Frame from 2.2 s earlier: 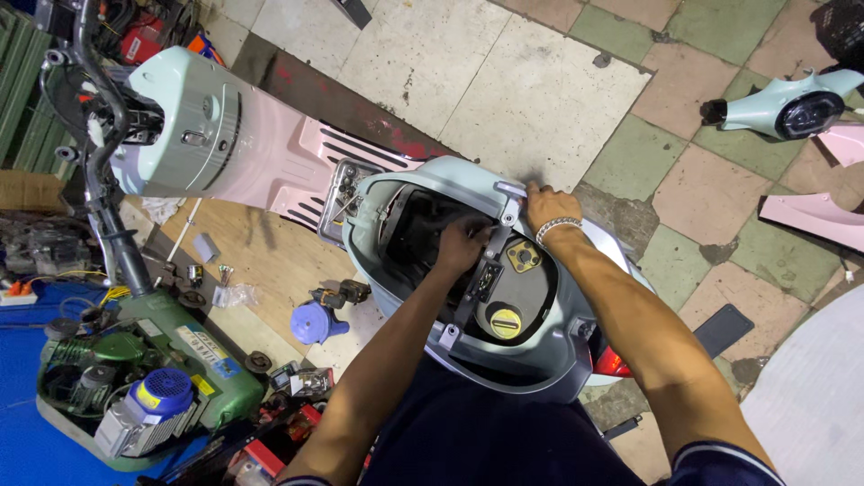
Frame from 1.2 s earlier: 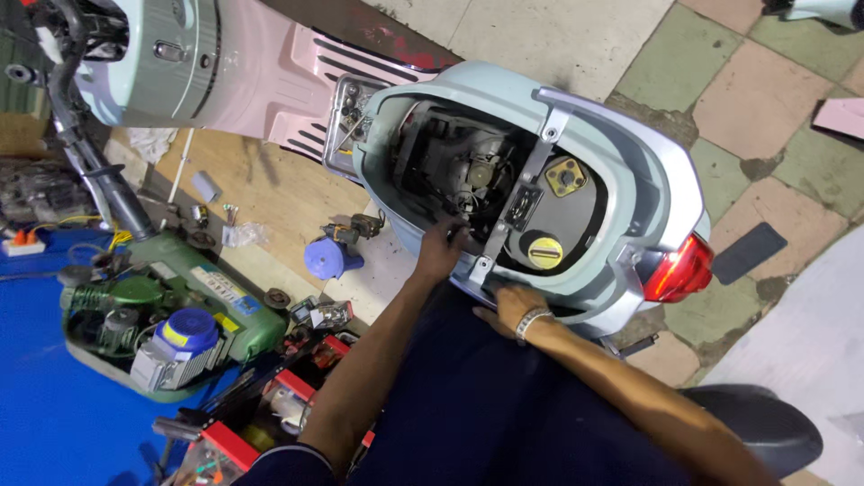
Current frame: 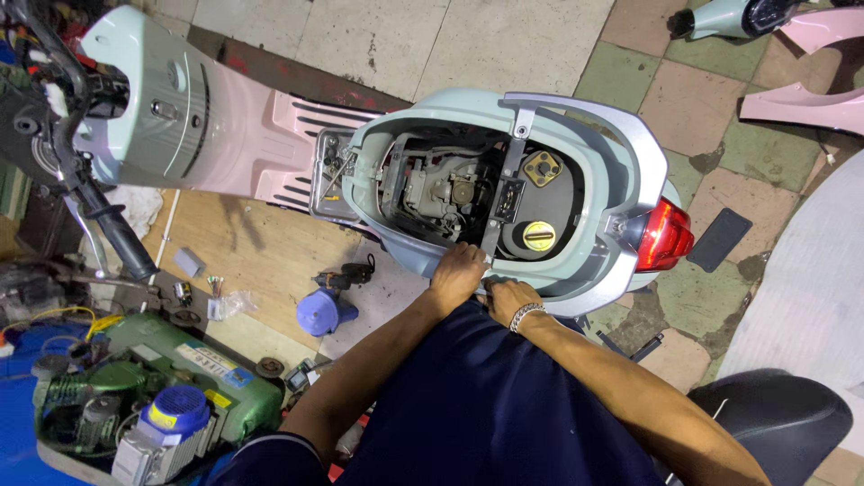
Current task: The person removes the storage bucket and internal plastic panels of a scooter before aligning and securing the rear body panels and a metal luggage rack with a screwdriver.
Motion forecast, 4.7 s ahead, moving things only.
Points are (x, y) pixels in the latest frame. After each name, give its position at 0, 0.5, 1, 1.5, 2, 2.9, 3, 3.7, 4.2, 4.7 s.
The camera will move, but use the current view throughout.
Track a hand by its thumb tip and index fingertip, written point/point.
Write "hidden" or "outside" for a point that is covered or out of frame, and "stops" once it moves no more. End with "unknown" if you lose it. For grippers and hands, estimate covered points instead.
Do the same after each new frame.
left hand: (485, 267)/(479, 262) (485, 263)/(478, 258) (484, 268)/(479, 257) (485, 270)/(479, 260) (477, 273)/(478, 262) (475, 271)/(472, 265) (476, 272)/(473, 267) (480, 273)/(480, 262) (617, 247)/(616, 200) (752, 219)/(705, 177)
right hand: (480, 298)/(492, 295) (480, 299)/(492, 296) (479, 298)/(490, 292) (478, 300)/(495, 298) (474, 297)/(491, 292) (471, 296)/(493, 302) (471, 297)/(493, 301) (471, 296)/(494, 302) (622, 244)/(610, 232) (729, 197)/(712, 194)

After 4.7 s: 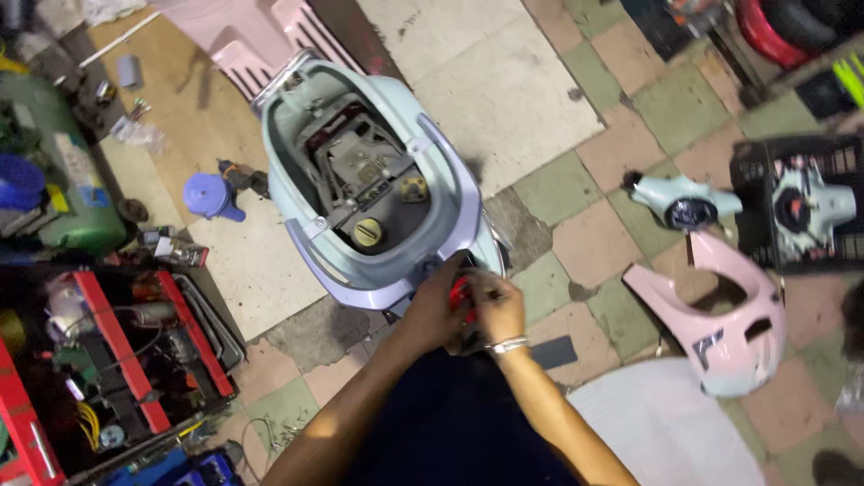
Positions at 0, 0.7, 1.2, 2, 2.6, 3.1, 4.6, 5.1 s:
silver metal luggage rack: (429, 274) (429, 274) (429, 274) (437, 275) (456, 262) (474, 241) (472, 250) (476, 245)
left hand: (464, 298)/(456, 249) (455, 139)/(398, 147) (442, 149)/(417, 166) (465, 202)/(473, 197) (451, 172)/(453, 165) (447, 166)/(451, 158) (449, 148)/(448, 151) (446, 144)/(445, 147)
right hand: (473, 279)/(471, 272) (486, 117)/(492, 127) (470, 86)/(475, 105) (370, 140)/(365, 133) (376, 133)/(376, 133) (388, 130)/(385, 137) (413, 148)/(405, 151) (412, 150)/(405, 153)

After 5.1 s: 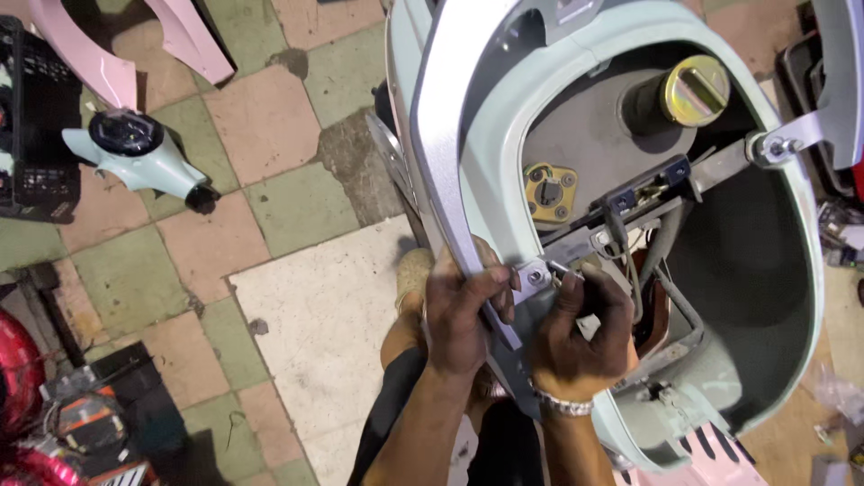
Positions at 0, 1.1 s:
silver metal luggage rack: (473, 20) (507, 0)
small silver bolt: (563, 270) (553, 298)
right hand: (575, 275)/(592, 272) (563, 306)/(583, 302)

